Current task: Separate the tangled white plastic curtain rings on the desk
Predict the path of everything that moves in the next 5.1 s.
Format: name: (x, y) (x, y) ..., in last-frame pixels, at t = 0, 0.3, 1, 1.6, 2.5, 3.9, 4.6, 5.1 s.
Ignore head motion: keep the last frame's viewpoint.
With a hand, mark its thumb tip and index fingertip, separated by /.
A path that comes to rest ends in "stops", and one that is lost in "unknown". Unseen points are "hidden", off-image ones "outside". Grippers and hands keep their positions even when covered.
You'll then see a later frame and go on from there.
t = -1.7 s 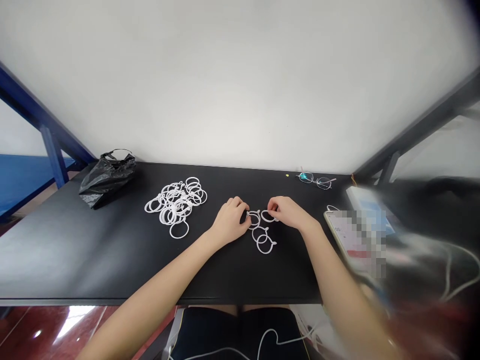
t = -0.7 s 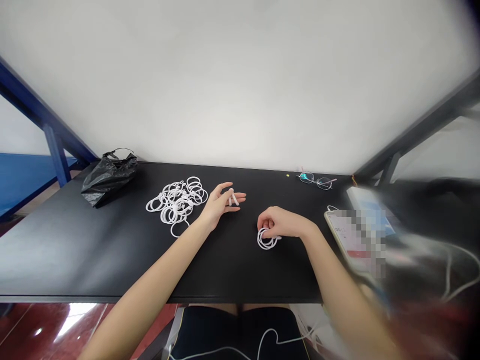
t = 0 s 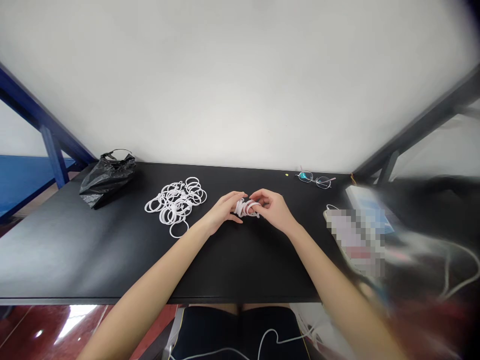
left hand: (244, 193)/(249, 197) (243, 191)/(250, 195) (256, 220)/(264, 221) (253, 223)/(261, 226) (246, 226)/(259, 231) (241, 229)/(255, 229) (244, 214)/(248, 196) (242, 209)/(250, 199)
right hand: (252, 207)/(250, 201) (252, 205)/(252, 198) (247, 196)/(238, 203) (242, 201)/(240, 201) (242, 203)/(232, 199) (250, 217)/(239, 203) (245, 219)/(240, 213) (240, 217)/(238, 212)

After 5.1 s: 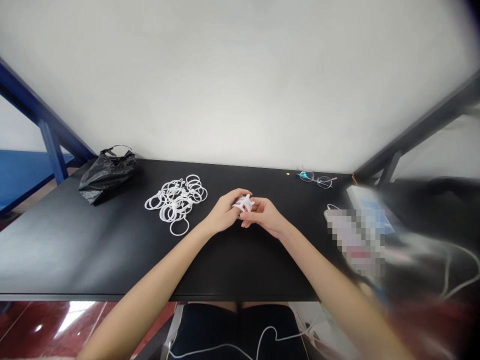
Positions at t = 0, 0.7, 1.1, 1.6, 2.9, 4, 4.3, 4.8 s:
large pile of white curtain rings: (176, 200) (176, 200) (176, 200) (176, 200) (176, 200) (200, 201) (213, 205) (221, 207)
small bunch of white curtain rings: (244, 204) (239, 209) (239, 207) (237, 208) (250, 193) (236, 207) (239, 210) (248, 214)
left hand: (243, 207)/(251, 197) (241, 214)/(240, 217) (240, 211)/(244, 212) (239, 209)/(239, 213) (238, 196)/(232, 206) (205, 179)/(209, 181) (224, 177)/(227, 182) (211, 225)/(209, 186)
right hand: (241, 215)/(240, 210) (240, 209)/(233, 217) (235, 215)/(235, 221) (235, 212)/(237, 224) (243, 202)/(246, 207) (227, 226)/(231, 196) (228, 224)/(235, 193) (246, 193)/(251, 182)

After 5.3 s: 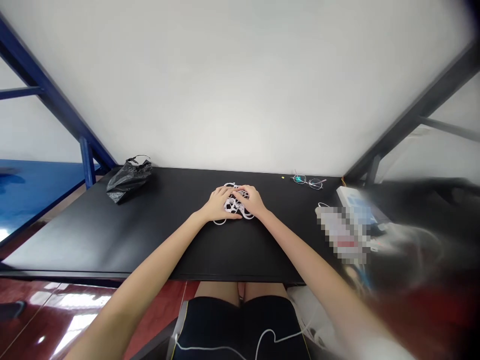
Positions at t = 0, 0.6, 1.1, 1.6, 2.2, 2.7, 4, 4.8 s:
large pile of white curtain rings: (233, 203) (239, 205) (236, 206) (233, 207) (234, 213) (241, 222) stops
single white curtain ring: hidden hidden hidden hidden hidden hidden (243, 203) (202, 187)
left hand: (239, 220)/(238, 190) (246, 216)/(243, 193) (216, 195)/(221, 189) (217, 210)/(218, 204) (229, 193)/(229, 195) (245, 208)/(244, 208) (243, 206)/(245, 200) (205, 188)/(203, 180)
right hand: (233, 194)/(234, 193) (250, 187)/(247, 193) (251, 192)/(249, 192) (237, 203)/(237, 202) (238, 201)/(237, 193) (244, 195)/(241, 198) (245, 197)/(244, 199) (245, 196)/(243, 191)

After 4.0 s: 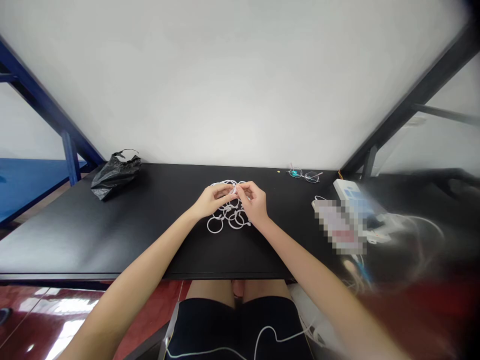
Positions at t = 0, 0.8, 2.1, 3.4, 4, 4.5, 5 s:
single white curtain ring: (233, 192) (193, 179) (181, 187) stops
single white curtain ring: (204, 208) (204, 208) (203, 202) (235, 191) stops
left hand: (235, 197)/(238, 192) (197, 182)/(195, 173) (205, 197)/(207, 196) (229, 190)/(229, 188) stops
right hand: (238, 188)/(236, 190) (238, 188)/(236, 183) (238, 188)/(236, 185) (229, 193)/(234, 186) (230, 193)/(233, 186) (230, 194)/(234, 187) (228, 197)/(232, 183)

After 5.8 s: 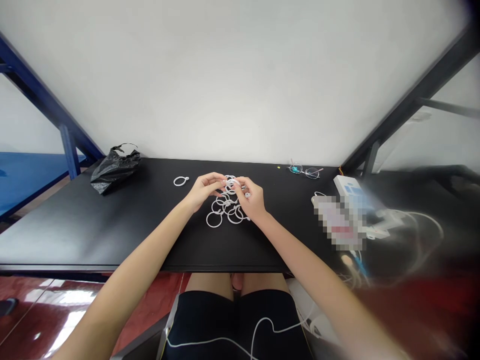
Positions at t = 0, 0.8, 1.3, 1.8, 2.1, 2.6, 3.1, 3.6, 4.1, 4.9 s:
single white curtain ring: (232, 185) (232, 185) (223, 184) (220, 185) hidden hidden hidden hidden hidden (197, 179)
left hand: (227, 183)/(227, 181) (228, 183)/(226, 182) (224, 176)/(223, 179) (220, 188)/(223, 184) (221, 193)/(225, 189) (231, 195)/(229, 195) (223, 197)/(228, 194) (226, 196)/(227, 194) (229, 200)/(229, 199) (197, 177)/(201, 179)
right hand: (235, 184)/(231, 183) (230, 189)/(229, 182) (232, 188)/(230, 180) (236, 187)/(230, 187) (254, 180)/(249, 176) (253, 176)/(252, 175) (249, 178)/(248, 177) stops

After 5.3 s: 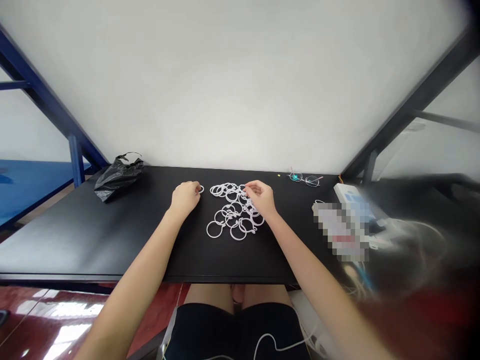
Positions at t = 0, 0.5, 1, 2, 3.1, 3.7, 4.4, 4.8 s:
left hand: (195, 193)/(200, 191) (194, 192)/(198, 188) (191, 191)/(194, 190) (191, 191)/(195, 192) (195, 190)/(196, 190) (216, 187)/(216, 186) (230, 197)/(229, 196) (232, 198)/(231, 199)
right hand: (246, 188)/(245, 188) (232, 204)/(233, 203) (226, 216)/(230, 210) (227, 218)/(229, 211) (228, 214)/(229, 212) (229, 208)/(230, 210) (237, 194)/(237, 196) (239, 191)/(238, 192)

